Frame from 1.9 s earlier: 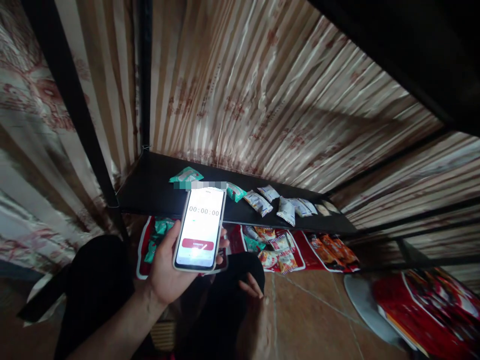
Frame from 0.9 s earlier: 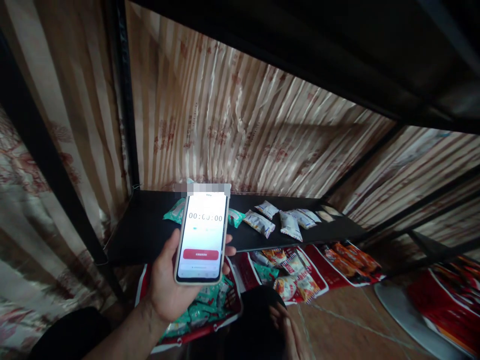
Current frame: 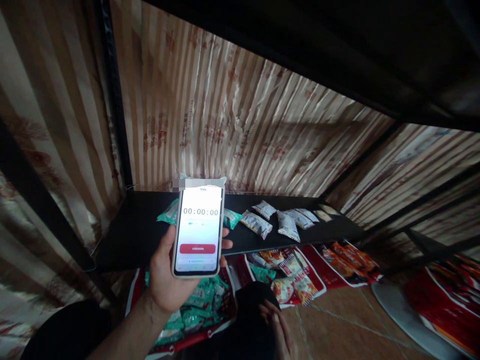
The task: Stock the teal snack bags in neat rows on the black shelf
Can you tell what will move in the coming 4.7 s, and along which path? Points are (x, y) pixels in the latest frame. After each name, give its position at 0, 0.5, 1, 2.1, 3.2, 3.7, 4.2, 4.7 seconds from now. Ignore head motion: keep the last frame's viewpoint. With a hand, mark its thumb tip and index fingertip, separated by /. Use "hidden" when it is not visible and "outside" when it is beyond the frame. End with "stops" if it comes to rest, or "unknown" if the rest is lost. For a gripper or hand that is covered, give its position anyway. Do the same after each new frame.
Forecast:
smartphone with timer screen: (199, 228) (196, 233) (187, 239) (193, 239) (203, 243) (203, 255) (198, 264) (200, 268)
left hand: (178, 221)/(209, 211) (174, 228)/(207, 217) (164, 235)/(197, 223) (170, 234)/(203, 222) (176, 239)/(211, 223) (175, 254)/(210, 233) (171, 266)/(205, 239) (172, 270)/(207, 241)
right hand: (274, 316)/(267, 304) (273, 319)/(266, 306) (276, 323)/(267, 310) (280, 323)/(267, 310) (279, 323)/(268, 309) (279, 323)/(266, 308) (278, 324)/(265, 310) (278, 327)/(264, 311)

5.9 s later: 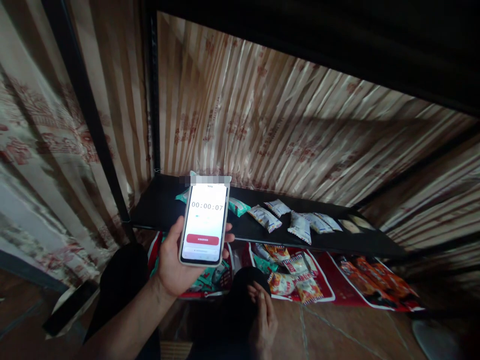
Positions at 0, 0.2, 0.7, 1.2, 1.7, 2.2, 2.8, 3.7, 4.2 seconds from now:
smartphone with timer screen: (205, 221) (204, 222) (200, 223) (194, 218) (192, 216) (200, 203) (219, 162) hidden hidden
left hand: (185, 214)/(214, 208) (186, 216)/(214, 208) (182, 218)/(209, 210) (174, 215)/(203, 205) (170, 211)/(206, 205) (174, 197)/(219, 190) (180, 143)/(249, 146) unknown
right hand: (262, 295)/(254, 285) (261, 296)/(253, 285) (262, 294)/(253, 284) (226, 273)/(224, 265) (212, 263)/(214, 265) (223, 260)/(228, 265) (252, 244)/(258, 252) unknown

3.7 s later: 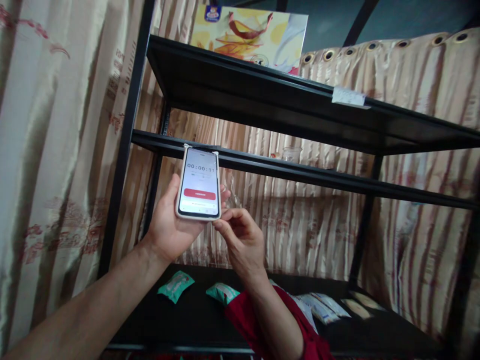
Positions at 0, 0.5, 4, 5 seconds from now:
smartphone with timer screen: (200, 182) (198, 161) hidden hidden
left hand: (179, 174)/(211, 174) (180, 152)/(208, 150) (166, 235)/(175, 238) outside
right hand: (214, 218)/(221, 222) (212, 183)/(218, 188) (203, 218)/(199, 226) outside

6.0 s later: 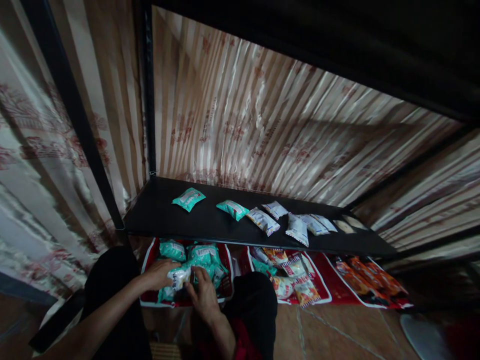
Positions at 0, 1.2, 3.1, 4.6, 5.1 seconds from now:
teal snack bag: (189, 199) (189, 199) (198, 233) (200, 231) (206, 213)
left hand: (169, 285)/(181, 267) (176, 256)/(177, 253) (180, 235)/(191, 229) unknown
right hand: (189, 284)/(190, 269) (180, 306)/(182, 296) (222, 251)/(207, 253) (210, 230)/(207, 225) unknown

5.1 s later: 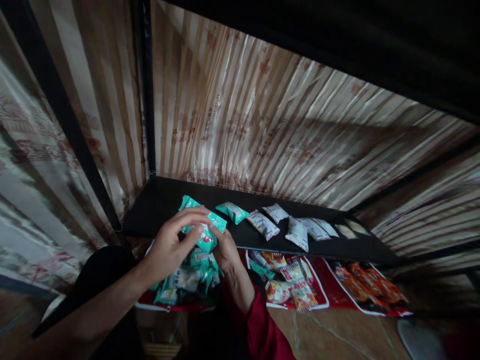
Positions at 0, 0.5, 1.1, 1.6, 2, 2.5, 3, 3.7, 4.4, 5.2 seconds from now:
teal snack bag: (203, 224) (196, 220) (194, 199) (181, 190) (177, 184) (171, 180) (172, 176) (168, 180) (163, 174) (161, 173)
left hand: (202, 229)/(210, 229) (189, 220)/(191, 207) (191, 206)/(187, 203) (182, 194)/(179, 195) (177, 188)/(174, 190) (169, 186)/(166, 185) (171, 183)/(172, 182) (168, 181)/(167, 183) (163, 187)/(163, 182) (162, 186)/(162, 183)

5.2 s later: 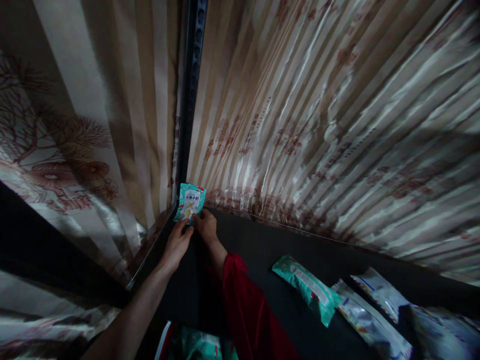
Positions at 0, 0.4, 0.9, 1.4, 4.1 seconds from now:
left hand: (191, 227)/(192, 219) (192, 228)/(192, 221) (203, 232)/(205, 224) (263, 322)/(249, 282) unknown
right hand: (195, 214)/(196, 216) (195, 214)/(197, 212) (203, 220)/(207, 212) (230, 252)/(231, 250) (407, 267)/(405, 263)

